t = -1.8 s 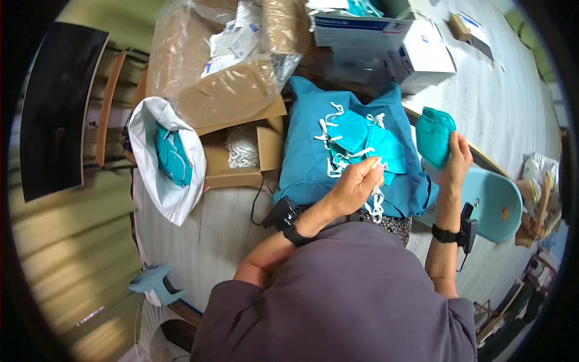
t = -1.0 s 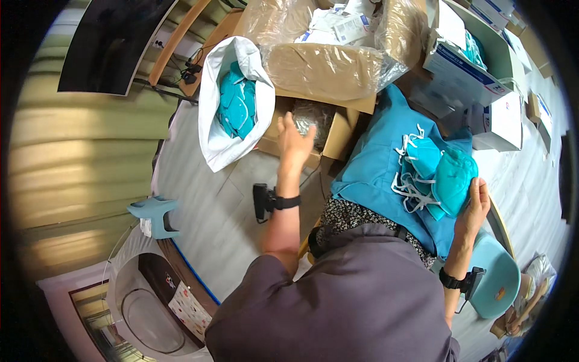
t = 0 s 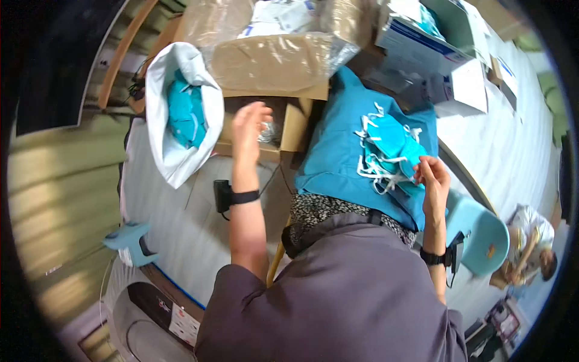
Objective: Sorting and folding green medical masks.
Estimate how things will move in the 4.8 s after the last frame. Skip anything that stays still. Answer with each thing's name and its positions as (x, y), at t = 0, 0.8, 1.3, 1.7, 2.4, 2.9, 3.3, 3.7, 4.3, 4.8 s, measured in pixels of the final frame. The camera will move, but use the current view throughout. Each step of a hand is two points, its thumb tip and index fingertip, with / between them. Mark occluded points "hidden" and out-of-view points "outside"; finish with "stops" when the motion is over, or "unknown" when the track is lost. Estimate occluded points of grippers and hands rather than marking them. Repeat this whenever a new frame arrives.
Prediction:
teal folded face mask: (389, 136) (403, 106) (434, 114) (430, 124) (465, 202) (438, 185) (415, 179) (411, 187) (417, 184) (415, 181)
left hand: (255, 107)/(260, 106) (378, 118)/(377, 112) (410, 146)/(416, 130) (418, 151)/(419, 145) (384, 124)/(384, 120) (387, 113)/(386, 122) (415, 155)/(416, 132) (412, 161)/(408, 145) (418, 161)/(423, 165) (408, 147)/(406, 149)
right hand: (424, 161)/(420, 160) (424, 146)/(423, 138) (450, 131)/(445, 128) (448, 132)/(443, 128) (489, 192)/(487, 190) (453, 189)/(450, 178) (408, 180)/(407, 140) (440, 149)/(433, 164) (437, 149)/(439, 165) (420, 152)/(431, 166)

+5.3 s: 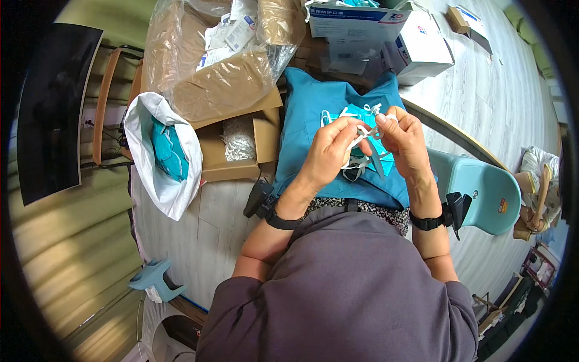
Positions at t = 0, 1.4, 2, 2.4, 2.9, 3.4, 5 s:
teal folded face mask: (375, 160) (391, 159) (389, 158) (403, 204) (369, 170) (358, 163) (361, 162)
left hand: (355, 125)/(367, 130) (374, 137)/(374, 141) (374, 148)/(373, 159) (371, 201)/(360, 211) (347, 157)/(365, 171) (316, 145)/(334, 145) (346, 152)/(337, 165)
right hand: (377, 118)/(393, 130) (389, 115)/(384, 121) (411, 112)/(400, 130) (473, 126)/(467, 148) (392, 114)/(385, 135) (378, 101)/(369, 126) (400, 118)/(401, 118)

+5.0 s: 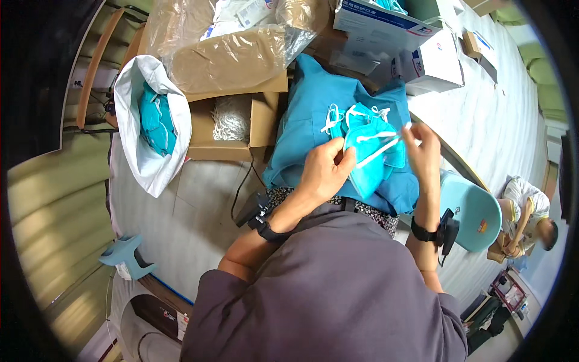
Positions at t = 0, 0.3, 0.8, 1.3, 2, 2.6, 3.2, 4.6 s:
teal folded face mask: (365, 163) (357, 151) (347, 148) (346, 133) (341, 151) (337, 150) (330, 141) hidden
left hand: (354, 151)/(342, 162) (350, 152)/(344, 158) (337, 137)/(329, 147) (349, 149)/(342, 146) (337, 153)/(343, 147) (338, 157)/(334, 157) (326, 149)/(321, 154) (236, 129)/(246, 134)
right hand: (410, 128)/(410, 127) (361, 148)/(366, 146) (403, 133)/(405, 135) (353, 157)/(360, 154) (360, 147)/(359, 139) (349, 146)/(355, 150) (345, 156)/(352, 153) (376, 123)/(372, 122)

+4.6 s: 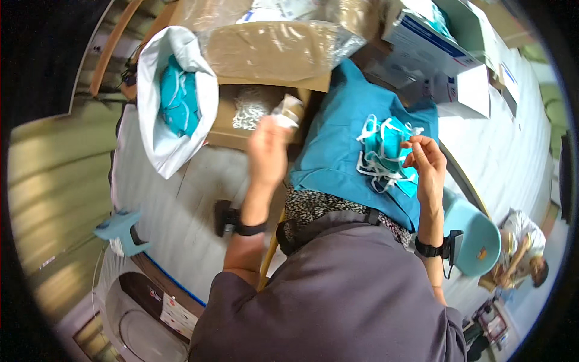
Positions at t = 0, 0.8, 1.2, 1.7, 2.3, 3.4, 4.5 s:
teal folded face mask: (398, 149) (414, 168) (442, 161) (454, 154) (466, 159) (441, 154) (442, 196)
left hand: (277, 122)/(285, 129) (397, 167)/(399, 152) (419, 167)/(412, 162) (425, 178)/(425, 164) (423, 181)/(419, 177) (445, 184)/(453, 169) (425, 181)/(426, 171)
right hand: (416, 144)/(411, 141) (421, 169)/(426, 167) (455, 166)/(453, 165) (467, 163)/(464, 161) (476, 163)/(471, 161) (428, 151)/(424, 153) (438, 175)/(429, 182)

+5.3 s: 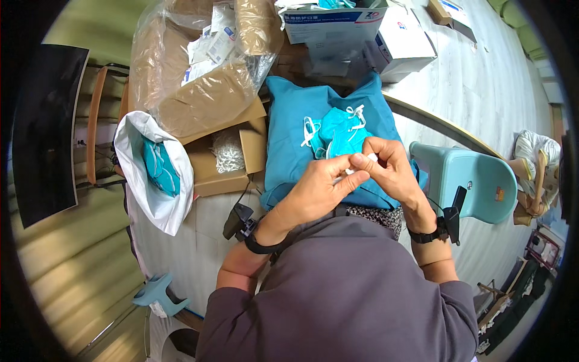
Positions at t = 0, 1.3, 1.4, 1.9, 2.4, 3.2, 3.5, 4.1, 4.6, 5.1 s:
teal folded face mask: (362, 176) (386, 198) (370, 176) (351, 168) (348, 169) (350, 182) (369, 174) (315, 97) (343, 141) (353, 135)
left hand: (363, 177)/(363, 172) (340, 185)/(336, 204) (348, 172)/(349, 189) (294, 154)/(301, 153) (249, 151)/(259, 150) (357, 163)/(352, 181) (355, 192)/(353, 196) (315, 113)/(318, 124) (352, 141)/(364, 161) (365, 155)/(357, 168)
right hand: (352, 159)/(374, 170) (424, 152)/(445, 170) (393, 164)/(416, 174) (370, 174)/(392, 183) (369, 165)/(393, 176) (338, 159)/(342, 179) (293, 224)/(310, 215) (330, 199)/(326, 186) (360, 148)/(362, 140) (372, 125)/(370, 131)

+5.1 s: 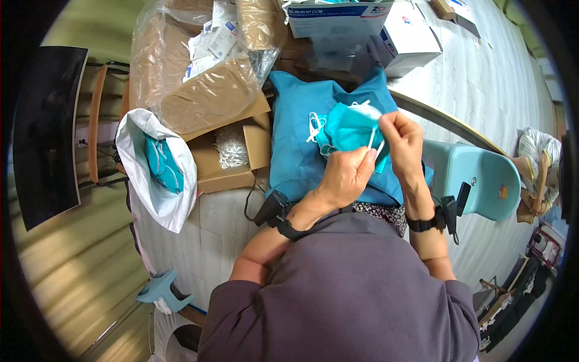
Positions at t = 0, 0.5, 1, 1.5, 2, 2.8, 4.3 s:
teal folded face mask: (360, 131) (378, 124) (386, 158) (383, 142) (375, 132) (376, 136) (396, 128)
left hand: (373, 152)/(364, 165) (312, 131)/(318, 146) (372, 150)/(378, 125) (380, 140)/(374, 124) (382, 140)/(378, 140) (377, 151)/(373, 158) (390, 174)/(387, 176)
right hand: (379, 121)/(377, 127) (403, 117)/(400, 118) (412, 154)/(402, 150) (398, 155)/(402, 157) (396, 150)/(393, 136) (388, 129)/(390, 131) (406, 113)/(408, 118)

